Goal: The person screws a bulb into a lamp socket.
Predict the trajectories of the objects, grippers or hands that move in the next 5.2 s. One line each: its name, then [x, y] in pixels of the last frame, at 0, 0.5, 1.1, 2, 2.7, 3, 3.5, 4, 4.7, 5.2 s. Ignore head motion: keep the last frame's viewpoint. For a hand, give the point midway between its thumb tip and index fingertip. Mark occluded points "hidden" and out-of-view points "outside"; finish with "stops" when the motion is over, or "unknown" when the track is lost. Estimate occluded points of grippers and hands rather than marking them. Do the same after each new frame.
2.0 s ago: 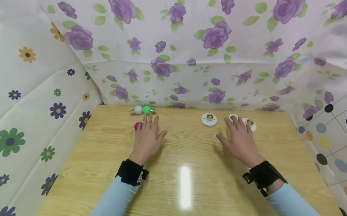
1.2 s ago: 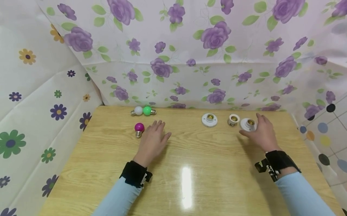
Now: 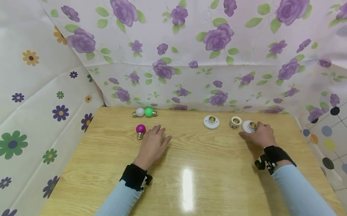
magenta light bulb: [141, 130] [141, 130] [141, 130] hidden hidden hidden hidden hidden [156, 120] [164, 119]
white round-base lamp socket: [250, 126] [250, 126] [249, 129] [225, 130] [213, 136] [211, 138] [206, 142] [206, 142] [205, 140] [204, 138]
left hand: [166, 132] [166, 132] [164, 132] [148, 120] [147, 122] [147, 124] [145, 128] [146, 129] [157, 120] [164, 117]
right hand: [246, 127] [245, 127] [245, 130] [221, 130] [210, 137] [207, 139] [203, 142] [203, 142] [202, 139] [201, 138]

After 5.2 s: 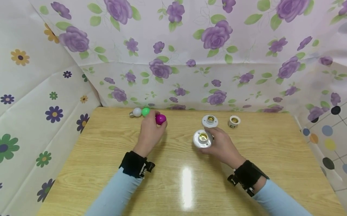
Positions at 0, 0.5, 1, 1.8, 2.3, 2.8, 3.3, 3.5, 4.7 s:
magenta light bulb: [161, 120] [174, 121] [187, 123] [197, 130] stops
left hand: [161, 117] [175, 118] [186, 121] [196, 130] [198, 130] stops
right hand: [199, 139] [198, 138] [196, 137] [193, 137] stops

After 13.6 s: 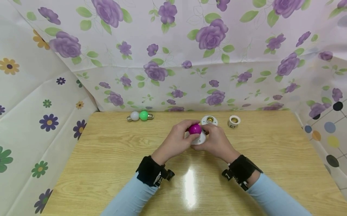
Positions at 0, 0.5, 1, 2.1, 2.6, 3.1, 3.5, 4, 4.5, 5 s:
left hand: [197, 128] [193, 124] stops

